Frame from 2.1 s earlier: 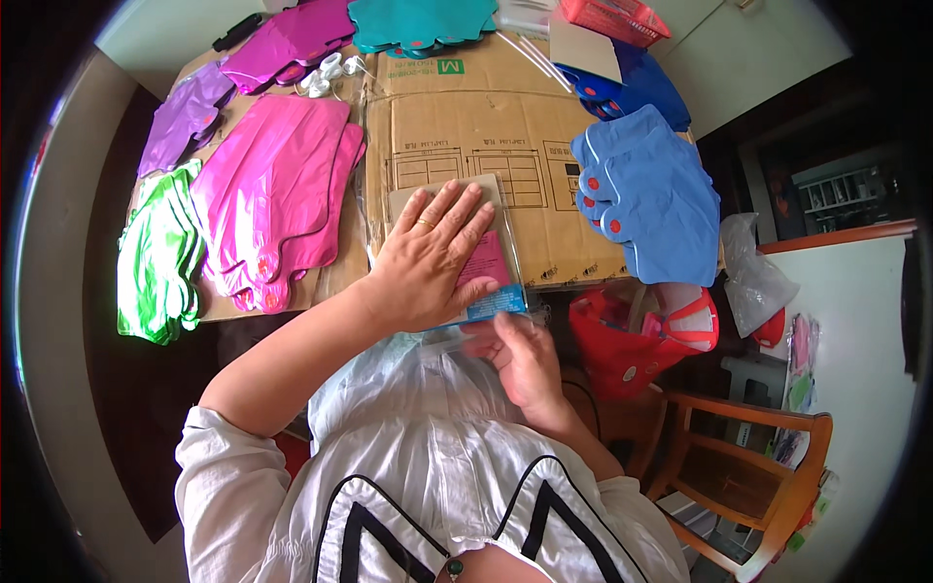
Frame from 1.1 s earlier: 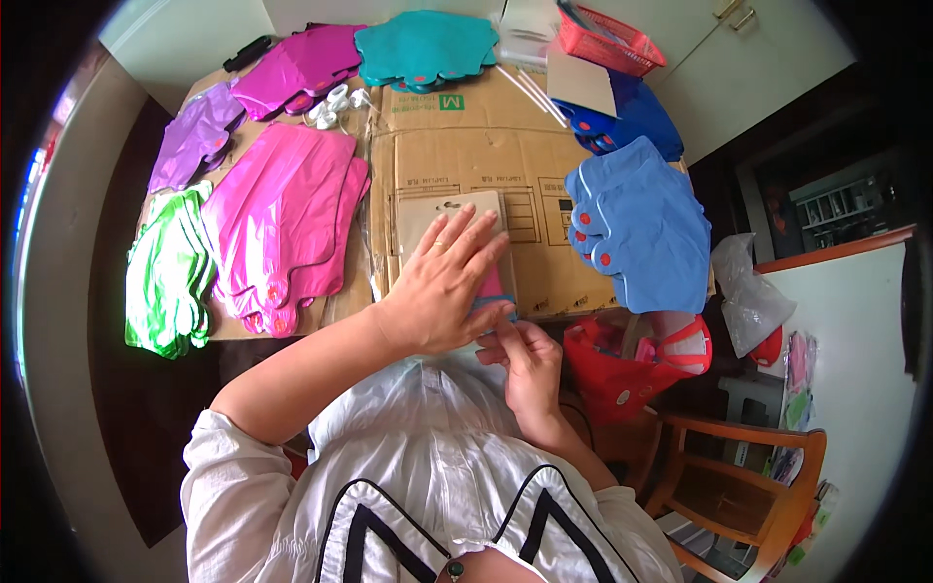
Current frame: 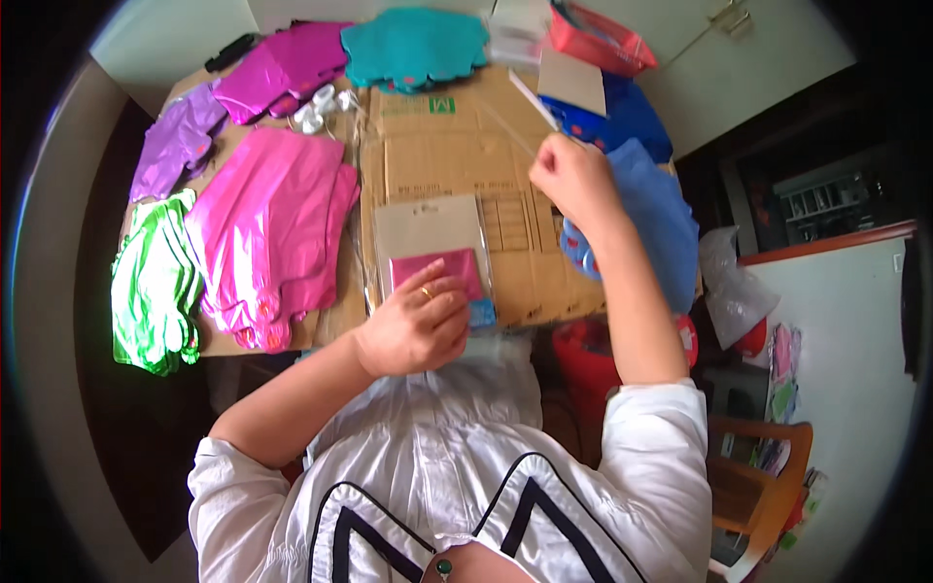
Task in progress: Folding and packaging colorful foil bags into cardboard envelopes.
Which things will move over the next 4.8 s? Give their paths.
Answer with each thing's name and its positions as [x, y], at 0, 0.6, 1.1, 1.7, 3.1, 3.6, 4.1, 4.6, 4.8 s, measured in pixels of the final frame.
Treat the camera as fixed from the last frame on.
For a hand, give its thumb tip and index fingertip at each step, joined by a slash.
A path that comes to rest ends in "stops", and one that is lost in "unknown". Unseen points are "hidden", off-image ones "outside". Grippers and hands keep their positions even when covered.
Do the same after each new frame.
clear packet with cardboard backing and folded foil balloons: [433, 264] [437, 268] [432, 268] [446, 268] [428, 273] [428, 269] [423, 259] [492, 339] [679, 329]
thin white plastic straw: [509, 130] [513, 352] [484, 296] [482, 291] [482, 291] [461, 272] [455, 247] [536, 349] hidden
left hand: [459, 328]/[465, 314] [457, 320]/[464, 314] [456, 324]/[461, 318] [450, 327]/[478, 315] [410, 331]/[441, 321] [408, 330]/[405, 314] [473, 349]/[504, 299] [469, 402]/[504, 389] [424, 369]/[442, 353]
right hand: [539, 162]/[549, 162] [543, 370]/[549, 370] [504, 345]/[502, 323] [524, 335]/[528, 330] [558, 358]/[561, 340] [480, 315]/[499, 312] [490, 306]/[516, 292] [512, 382]/[505, 383] [659, 355]/[657, 348]

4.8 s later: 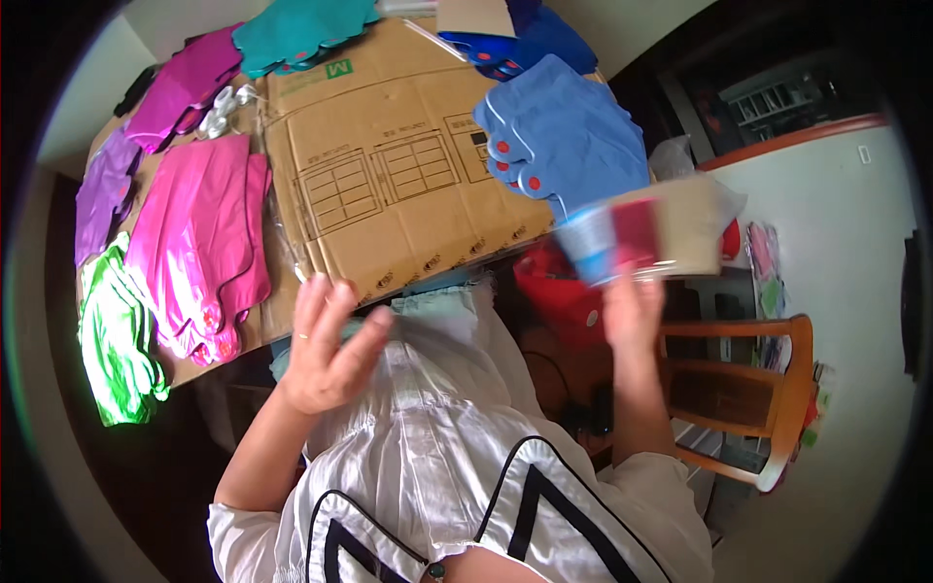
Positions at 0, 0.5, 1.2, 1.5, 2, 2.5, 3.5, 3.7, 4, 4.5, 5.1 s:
clear packet with cardboard backing and folded foil balloons: [641, 233] [587, 272] hidden hidden hidden hidden hidden hidden hidden hidden hidden
pink foil balloon: [187, 233] [187, 233] [184, 228] [177, 229] [178, 218] [181, 219] [336, 164] [331, 168] [268, 180] stops
left hand: [374, 334]/[383, 312] [299, 332]/[304, 317] [213, 339]/[213, 306] [205, 326]/[207, 312] [204, 299]/[196, 288] [219, 315]/[212, 291] [155, 334]/[140, 314] [145, 383]/[129, 366] [154, 391]/[143, 372] [120, 354]/[111, 346] [121, 337]/[111, 329]
right hand: [626, 265]/[623, 258] [589, 264]/[602, 274] [231, 273]/[219, 267] [225, 293]/[216, 292] [215, 281]/[212, 271] [195, 259]/[198, 248] [381, 265]/[366, 209] [370, 248]/[366, 204] [143, 290]/[135, 286] [131, 343]/[129, 334] unknown

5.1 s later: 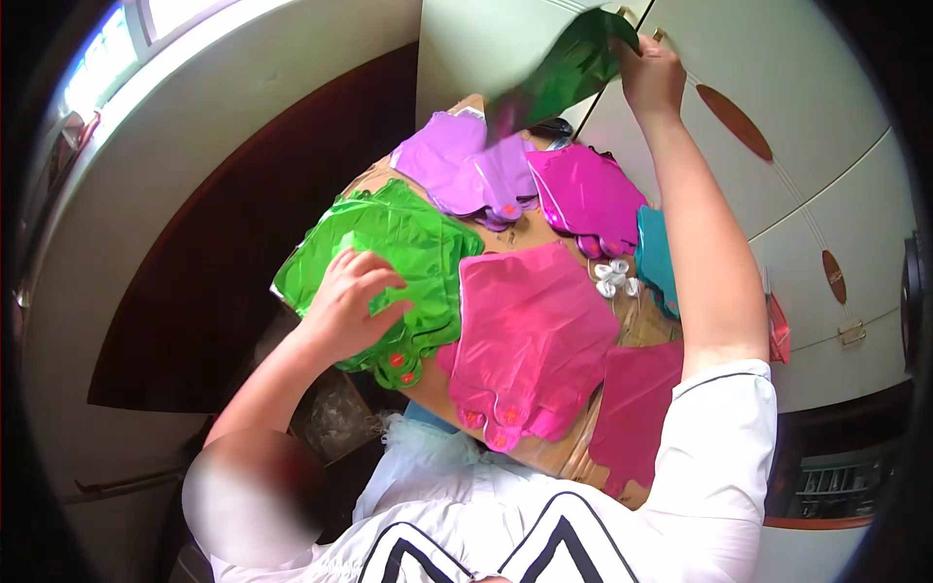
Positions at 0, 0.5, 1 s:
green foil balloon: [561, 73] [476, 104] [474, 150]
left hand: [401, 301]/[400, 283] [487, 223]/[502, 209] [487, 217]/[498, 208]
right hand: [614, 40]/[617, 37] [533, 77]/[528, 61] [521, 193]/[503, 183]

